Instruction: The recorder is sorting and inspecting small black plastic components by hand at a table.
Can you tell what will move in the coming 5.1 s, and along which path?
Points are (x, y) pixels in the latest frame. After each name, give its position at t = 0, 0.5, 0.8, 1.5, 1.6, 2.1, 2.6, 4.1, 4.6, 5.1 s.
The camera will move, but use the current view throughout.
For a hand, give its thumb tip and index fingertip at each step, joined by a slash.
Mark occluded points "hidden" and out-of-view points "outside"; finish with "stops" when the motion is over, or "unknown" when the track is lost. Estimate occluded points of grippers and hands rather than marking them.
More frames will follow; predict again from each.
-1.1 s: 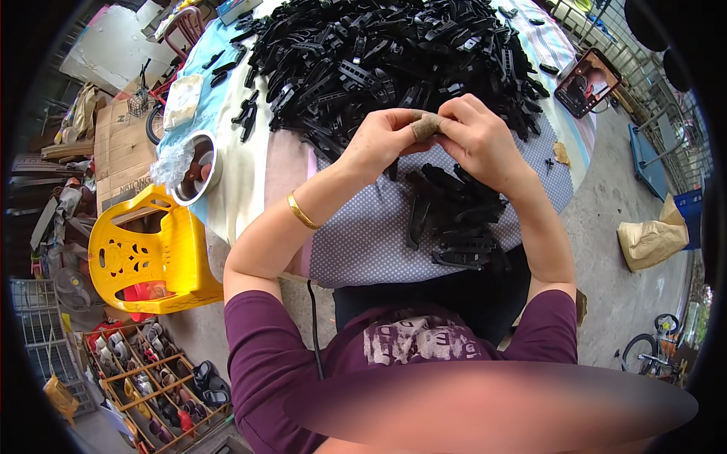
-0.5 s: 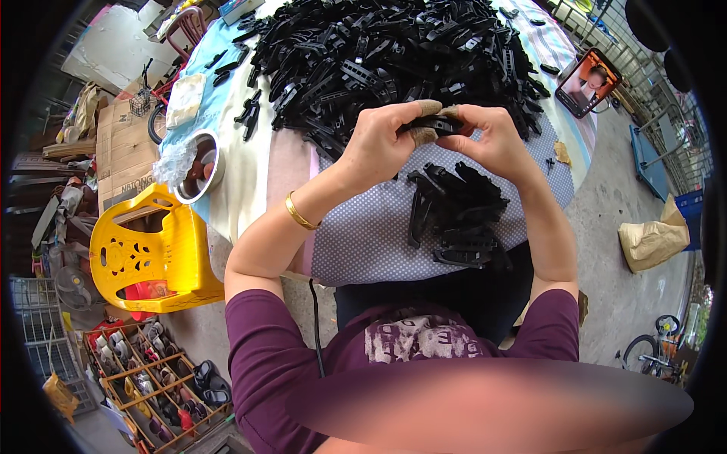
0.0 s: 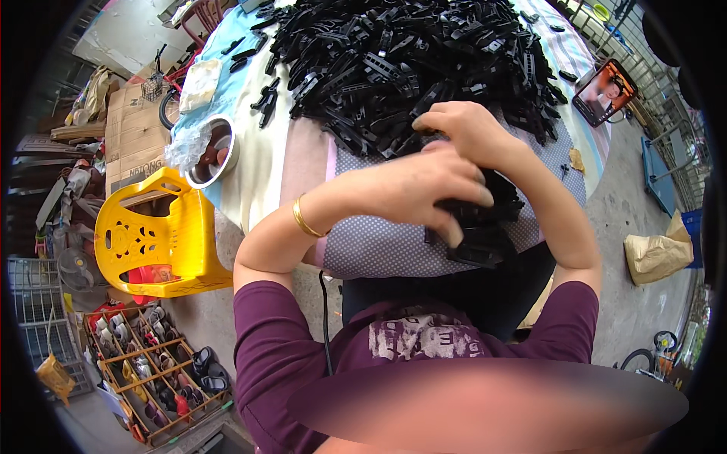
black plastic clip: hidden (444, 104) (442, 101) (429, 97) (427, 91) (440, 90) (450, 129) hidden hidden hidden
black plastic clip: hidden (421, 157) (421, 157) (421, 157) (421, 157) (421, 157) (421, 157) (446, 99) (426, 99) hidden
left hand: (450, 222)/(474, 192) (410, 135)/(414, 127) (417, 133)/(417, 123) (420, 88)/(422, 85) (425, 96)/(423, 79) (427, 102)/(427, 73) (436, 146)/(448, 119) (423, 97)/(431, 87) (425, 106)/(427, 71) (450, 168)/(466, 146)
right hand: (431, 143)/(421, 126) (459, 118)/(466, 111) (459, 107)/(445, 91) (446, 106)/(437, 92) (446, 99)/(439, 87) (444, 97)/(449, 62) (446, 115)/(435, 105) (440, 111)/(432, 88) (436, 123)/(427, 90) (467, 125)/(457, 110)

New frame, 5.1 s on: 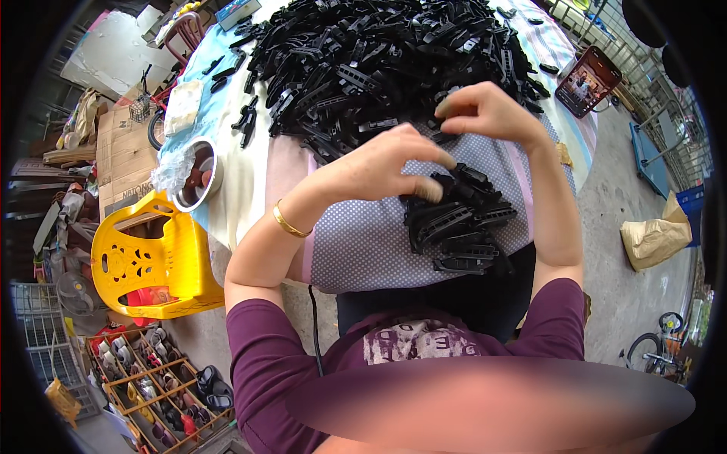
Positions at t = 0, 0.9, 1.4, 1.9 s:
black plastic clip: (441, 128) (404, 107) (420, 107) hidden
left hand: (431, 176)/(446, 151) (403, 112)/(405, 91) (408, 115)/(408, 86) (449, 236)/(475, 195)
right hand: (447, 129)/(437, 114) (421, 97)/(425, 93) (421, 128)/(416, 93) (398, 135)/(386, 113)

